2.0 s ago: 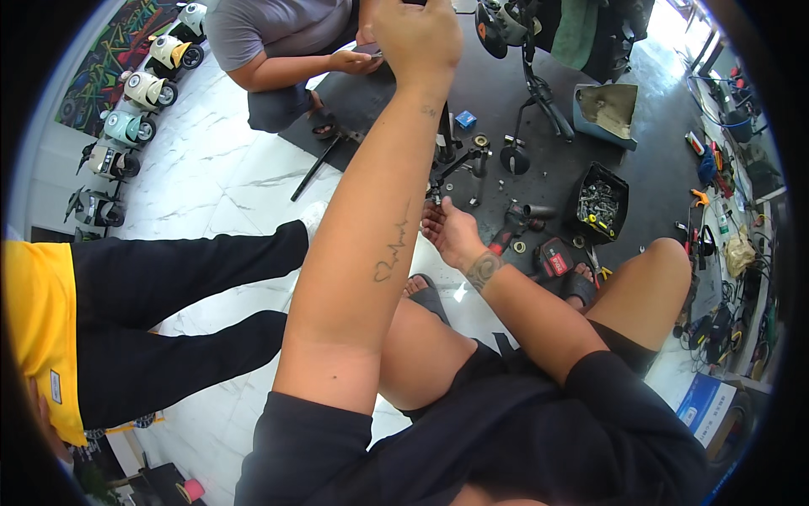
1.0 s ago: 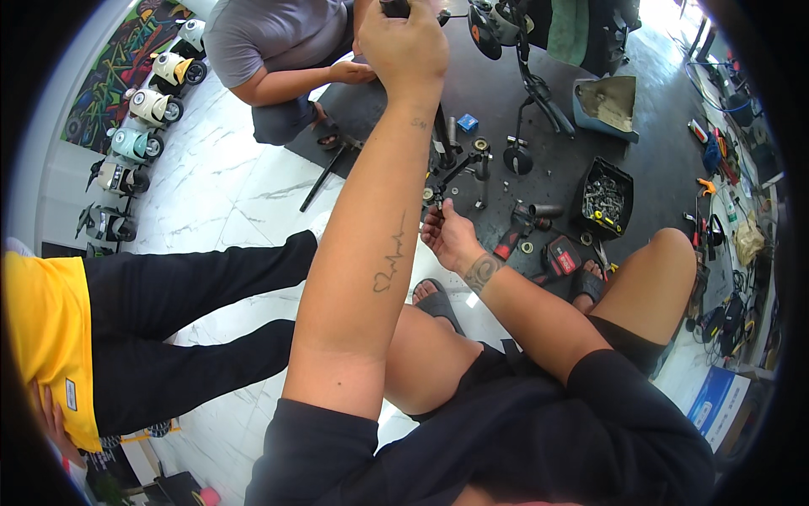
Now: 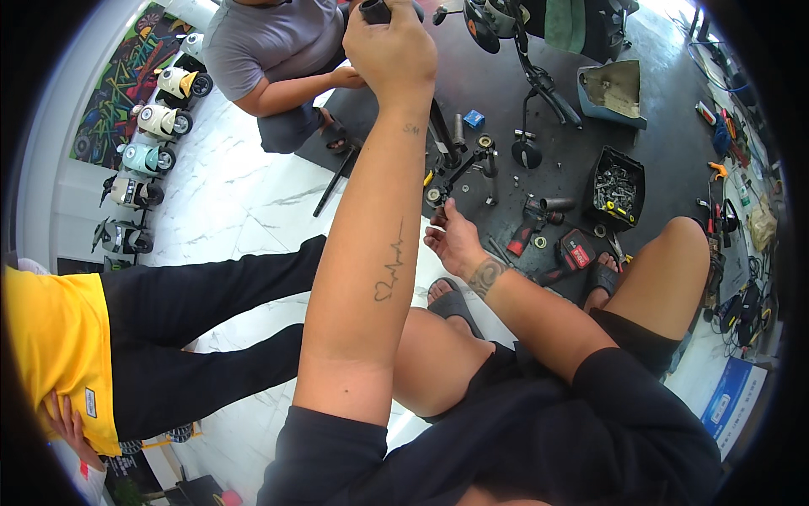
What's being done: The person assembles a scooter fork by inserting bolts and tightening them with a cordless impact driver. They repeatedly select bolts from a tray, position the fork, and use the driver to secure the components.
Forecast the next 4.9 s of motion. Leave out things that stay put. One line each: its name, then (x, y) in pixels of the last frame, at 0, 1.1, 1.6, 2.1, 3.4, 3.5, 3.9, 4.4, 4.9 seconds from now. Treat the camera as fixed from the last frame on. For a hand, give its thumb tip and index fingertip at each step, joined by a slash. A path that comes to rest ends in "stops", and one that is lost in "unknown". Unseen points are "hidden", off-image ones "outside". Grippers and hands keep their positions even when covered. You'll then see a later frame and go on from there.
cordless impact driver with long socket: (556, 267) (556, 267) (539, 282) (506, 299) (492, 300) (489, 302) (489, 299) (487, 295) (486, 290)
left hand: outside outside/(397, 8) outside/(391, 5) outside outside/(368, 4) outside/(363, 2) outside/(377, 14) stops
right hand: (451, 200)/(439, 215) (446, 198)/(436, 211) (540, 281)/(537, 268) (517, 311)/(509, 290) (498, 319)/(489, 289) (493, 322)/(485, 293) (491, 320)/(480, 292) (493, 316)/(484, 284) (488, 314)/(482, 286)

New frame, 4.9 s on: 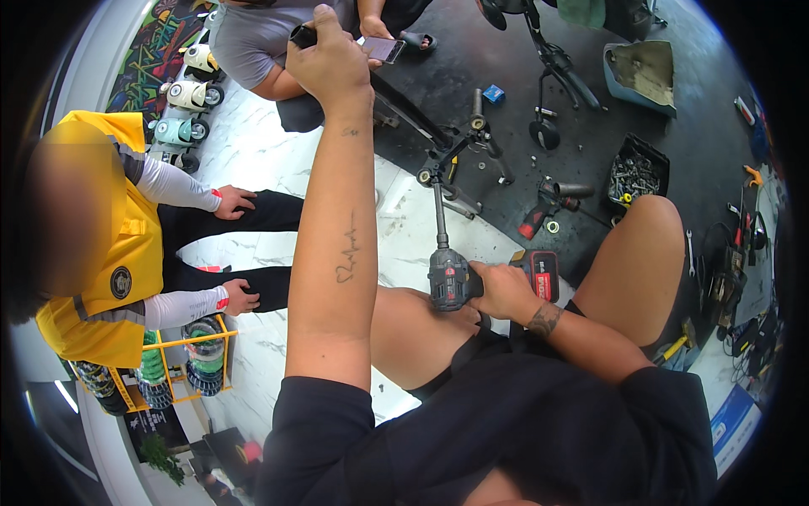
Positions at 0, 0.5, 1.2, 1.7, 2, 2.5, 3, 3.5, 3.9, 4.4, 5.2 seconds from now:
black scooter fork: (421, 123) (422, 120) (423, 122) (425, 124) (425, 121) (425, 123) (422, 123) (417, 120) (421, 118) (432, 115) (416, 140)
cordless impact driver with long socket: (469, 280) (472, 279) (467, 280) (465, 279) (457, 279) (450, 276) (449, 275) (503, 276) (538, 276) (536, 290) (536, 290)
left hand: (323, 8)/(334, 28) (322, 8)/(338, 32) (327, 9)/(337, 30) (324, 9)/(344, 29) (325, 10)/(343, 29) (325, 8)/(343, 26) (326, 7)/(348, 28) (330, 3)/(348, 23) (325, 5)/(338, 25) (318, 14)/(323, 33) (253, 42)/(266, 66)
right hand: (475, 300)/(474, 271) (479, 298)/(476, 267) (472, 298)/(471, 267) (472, 298)/(470, 266) (463, 300)/(462, 268) (454, 297)/(458, 274) (451, 295)/(455, 267) (505, 291)/(506, 270) (537, 278)/(538, 274) (500, 232)/(497, 207) (637, 204)/(633, 194)

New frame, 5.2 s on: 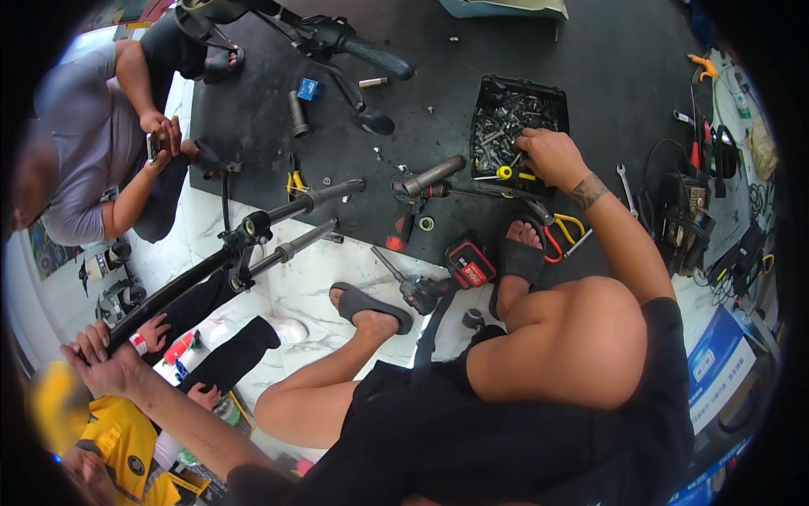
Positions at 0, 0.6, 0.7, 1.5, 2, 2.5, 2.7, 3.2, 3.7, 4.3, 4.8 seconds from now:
black scooter fork: (212, 264) (213, 261) (212, 262) (211, 263) (210, 262) (213, 260) (212, 260) (212, 261) (211, 260) (155, 334) (175, 331)
yellow hex key set: (514, 173) (514, 173) (514, 173) (514, 173) (508, 140) (520, 127) stops
long silver bolt: hidden (520, 146) (518, 143) hidden hidden hidden hidden hidden (547, 120) (422, 103) (306, 207)
left hand: (65, 344)/(83, 354) (62, 348)/(79, 352) (62, 348)/(79, 352) (63, 347)/(79, 350) (63, 344)/(79, 351) (61, 341)/(81, 356) (61, 340)/(80, 356) (62, 343)/(81, 359) (61, 342)/(80, 355) (67, 333)/(86, 337) (55, 321)/(60, 296)
right hand: (530, 162)/(522, 149) (527, 150)/(526, 133) (527, 148)/(527, 133) (522, 146)/(523, 135) (524, 144)/(526, 134) (515, 173)/(511, 165) (504, 171)/(505, 163) (522, 134)/(523, 126) (556, 109)/(548, 107) (442, 106)/(430, 93) (305, 213)/(313, 194)

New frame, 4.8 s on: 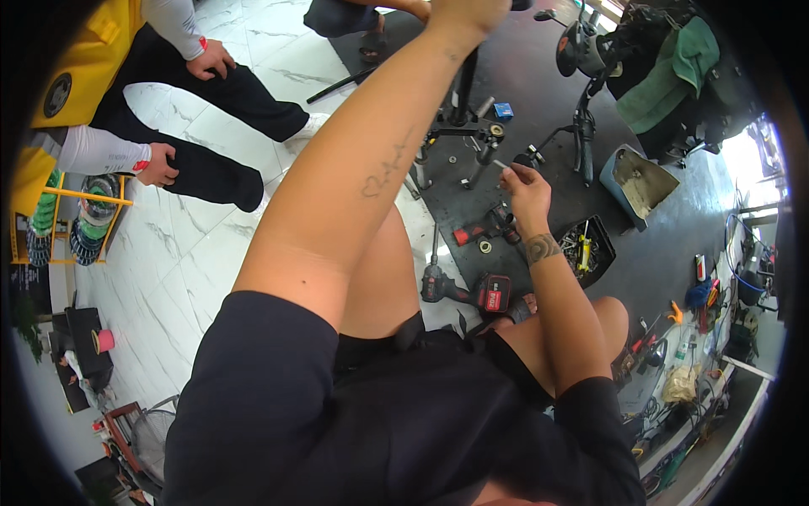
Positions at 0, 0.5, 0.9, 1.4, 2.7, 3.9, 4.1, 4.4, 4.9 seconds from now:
black scooter fork: (463, 95) (459, 112) (460, 124) (459, 108) (475, 92) (418, 102) stops
yellow hex key set: (584, 252) (584, 252) (584, 252) (584, 252) (584, 252) (559, 265) (566, 274) stops
right hand: (505, 167)/(508, 164) (498, 153)/(502, 151) (498, 157)/(503, 152) (500, 151)/(495, 154) (486, 174)/(493, 171) (560, 271)/(560, 260) (565, 280)/(564, 258) (585, 240)/(589, 242) (575, 238)/(578, 238)

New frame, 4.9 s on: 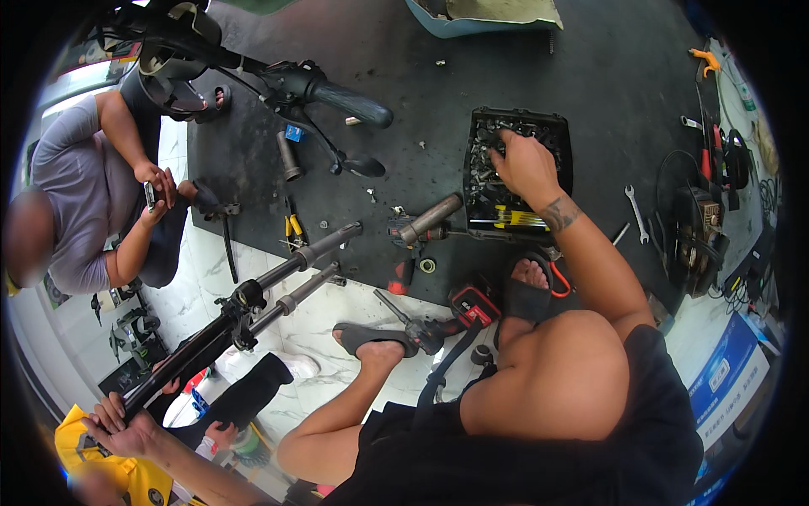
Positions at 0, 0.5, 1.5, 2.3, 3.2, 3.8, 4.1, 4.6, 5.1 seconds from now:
black scooter fork: (214, 331) (214, 330) (184, 377) (196, 395) (220, 402) (202, 407) (191, 414) (188, 429) (190, 421)
steel flange bolt: hidden hidden (379, 390) (292, 263) (287, 261) (293, 256) (291, 255) (291, 263) (289, 268)
left hand: (84, 418)/(101, 424) (83, 419)/(100, 423) (87, 397)/(100, 395) (78, 400)/(84, 383) (79, 402)/(79, 383) (83, 406)/(89, 385) (83, 420)/(76, 384) (86, 432)/(72, 401) (83, 408)/(92, 399)
right hand: (495, 152)/(502, 142) (518, 140)/(517, 135) (389, 416)/(314, 318) (293, 273)/(299, 252) (286, 266)/(292, 258) (291, 249)/(297, 264) (293, 245)/(296, 265) (288, 251)/(290, 273) (289, 254)/(291, 276)

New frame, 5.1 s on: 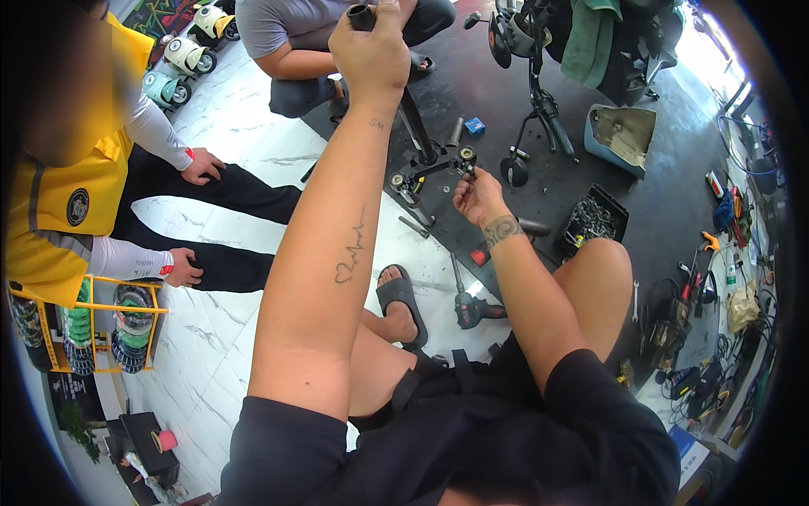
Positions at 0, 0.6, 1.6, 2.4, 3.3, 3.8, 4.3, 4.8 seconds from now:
cordless impact driver with long socket: (479, 310) (479, 310) (479, 310) (479, 310) (479, 310) (479, 310) (485, 310) (496, 266)
left hand: outside/(398, 12) outside/(398, 10) outside/(398, 8) outside/(400, 10) outside/(401, 19) outside outside/(393, 5) outside/(367, 2)
right hand: (476, 165)/(467, 177) (474, 167)/(467, 176) (477, 167)/(467, 178) (477, 169)/(470, 178) (477, 169)/(471, 178) (481, 175)/(472, 189) (492, 319)/(487, 301) (481, 264)/(486, 258)

